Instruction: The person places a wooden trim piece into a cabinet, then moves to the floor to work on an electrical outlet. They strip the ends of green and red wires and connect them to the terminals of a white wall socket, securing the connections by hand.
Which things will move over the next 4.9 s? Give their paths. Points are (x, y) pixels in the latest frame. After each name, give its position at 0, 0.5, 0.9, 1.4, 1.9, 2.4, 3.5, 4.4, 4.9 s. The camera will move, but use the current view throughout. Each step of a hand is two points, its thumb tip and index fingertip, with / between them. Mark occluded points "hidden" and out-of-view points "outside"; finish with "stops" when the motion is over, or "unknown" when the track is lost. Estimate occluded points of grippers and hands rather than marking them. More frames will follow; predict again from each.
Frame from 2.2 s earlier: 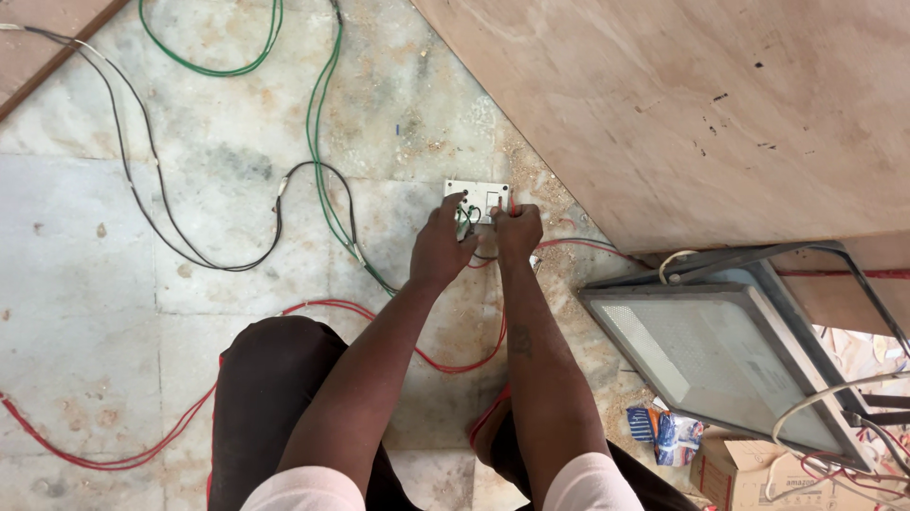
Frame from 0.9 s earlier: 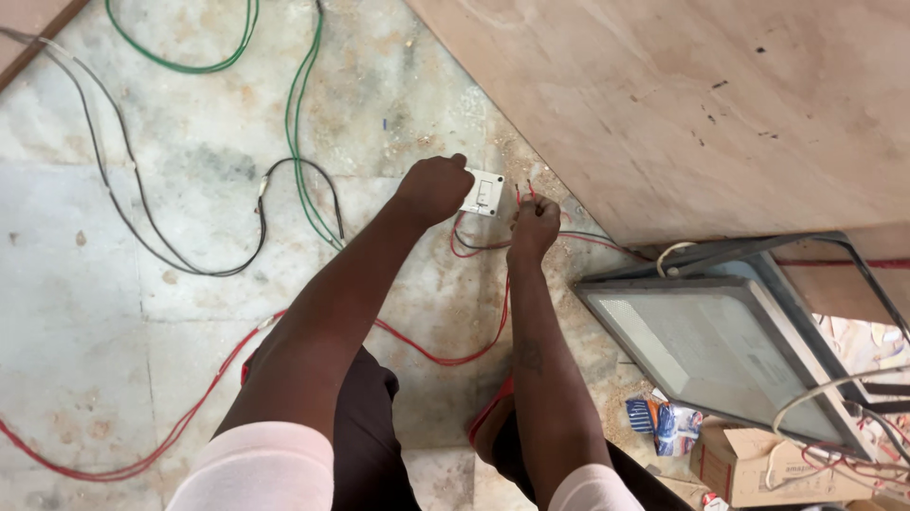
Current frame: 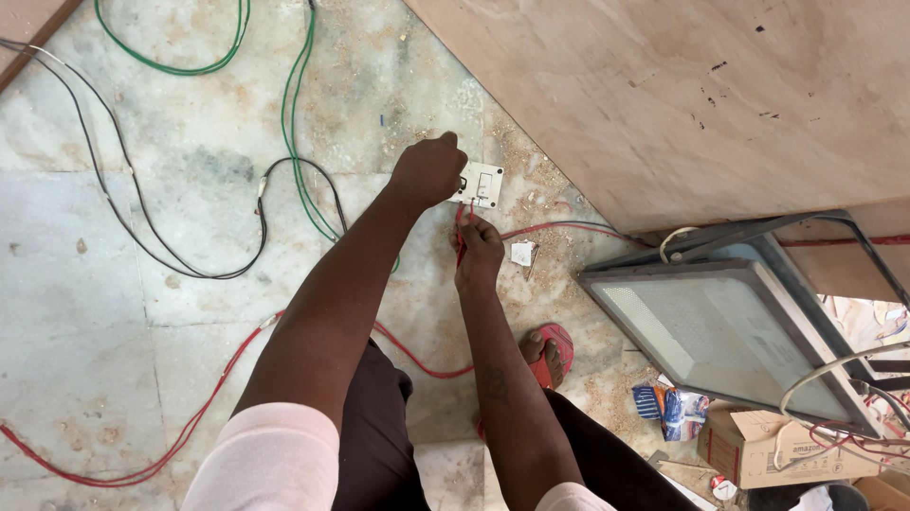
white switch and socket box: (473, 182) (474, 183) (474, 198) stops
long red wire pair: (270, 321) (260, 329) (247, 343) (260, 327) (267, 318) (266, 317) (267, 314) (270, 310) (273, 309)
left hand: (453, 182)/(451, 172) (457, 180)/(449, 172) (454, 203)/(452, 191) (453, 206)/(453, 197) (451, 207)/(452, 198) (451, 206)/(453, 199) (451, 202)/(451, 197) stops

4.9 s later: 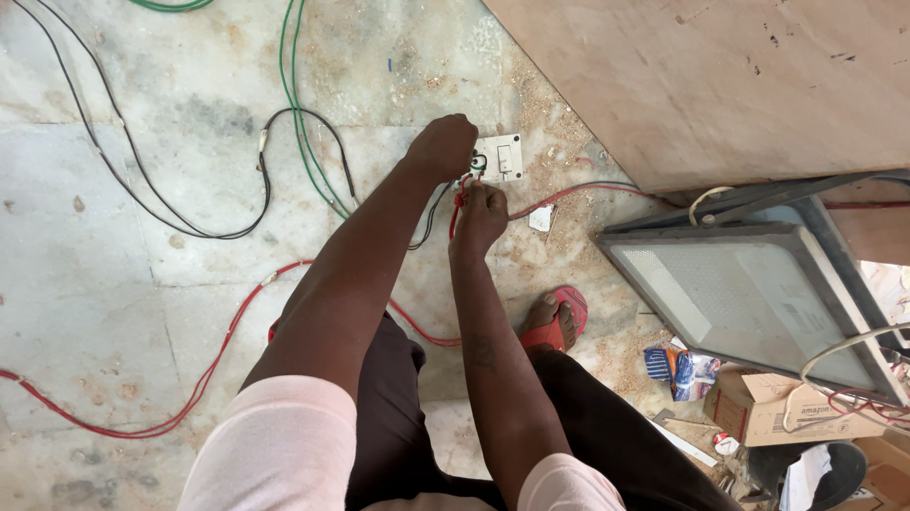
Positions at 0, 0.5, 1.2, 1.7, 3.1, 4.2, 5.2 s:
right hand: (477, 183)/(474, 193) (486, 179)/(480, 181) (481, 175)/(485, 188) (490, 177)/(491, 178) (494, 186)/(496, 184) (476, 181)/(477, 175) (471, 182)/(476, 182)

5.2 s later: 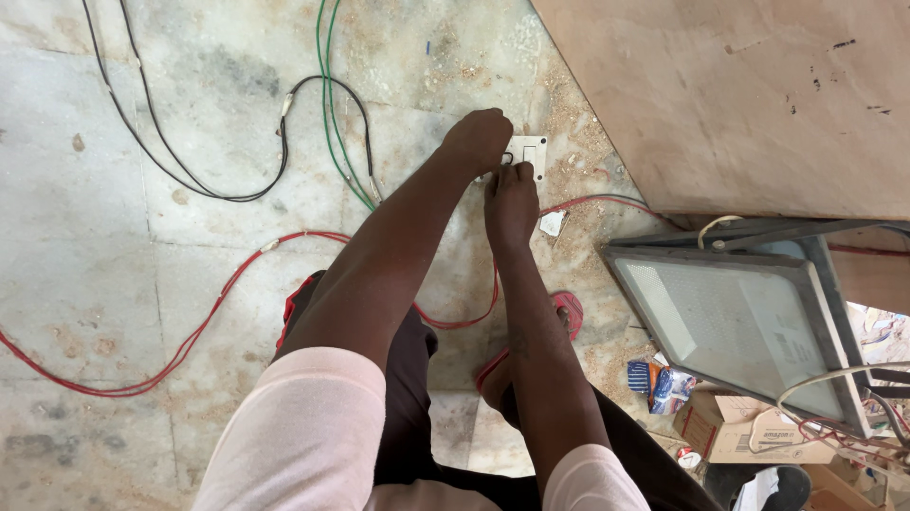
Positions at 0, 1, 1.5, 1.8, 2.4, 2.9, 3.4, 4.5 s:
right hand: (494, 177)/(499, 177) (519, 168)/(513, 177) (509, 166)/(507, 175) (508, 173)/(511, 178) (503, 174)/(507, 172) (501, 173)/(505, 175) (508, 174)/(510, 175) (525, 182)/(531, 183)

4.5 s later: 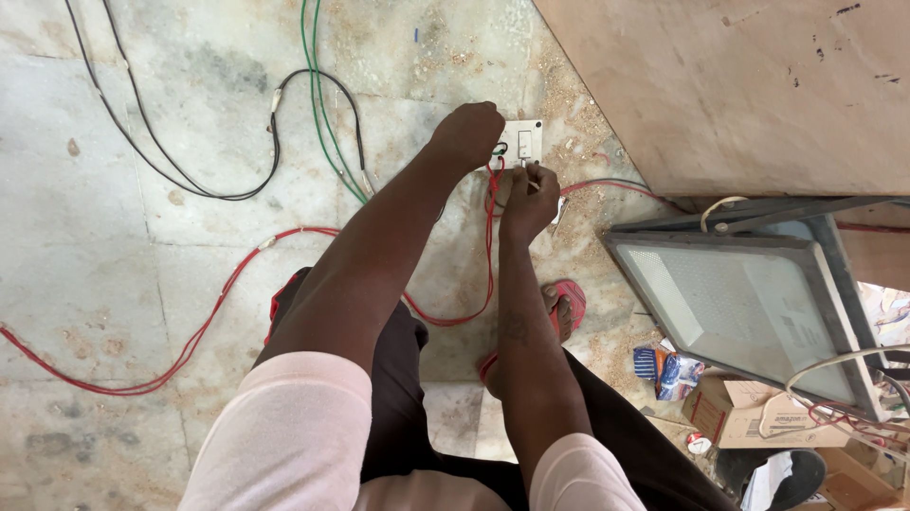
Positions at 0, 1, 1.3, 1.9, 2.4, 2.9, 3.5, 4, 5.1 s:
right hand: (521, 169)/(527, 170) (522, 166)/(526, 170) (524, 160)/(519, 168) (526, 165)/(529, 163) (524, 169)/(528, 166) (538, 160)/(531, 166) (517, 168)/(516, 173) (500, 159)/(504, 163) (498, 159)/(504, 165)

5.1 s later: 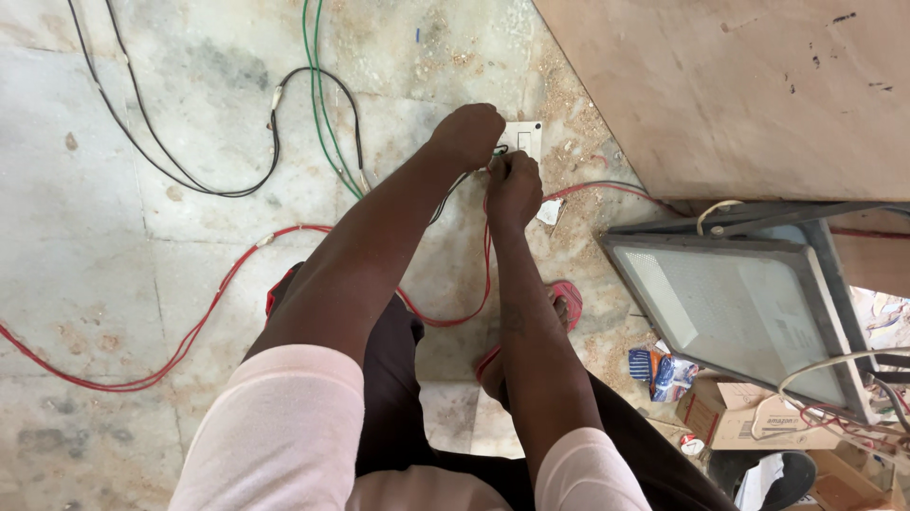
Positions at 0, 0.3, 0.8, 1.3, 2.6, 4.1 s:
left hand: (484, 145)/(489, 137) (495, 143)/(494, 126) (471, 133)/(475, 130) (470, 137)/(473, 132) stops
right hand: (497, 159)/(503, 165) (503, 173)/(506, 171) (484, 174)/(489, 169) (482, 170)/(490, 166) (504, 159)/(498, 168) (489, 168)/(492, 170)

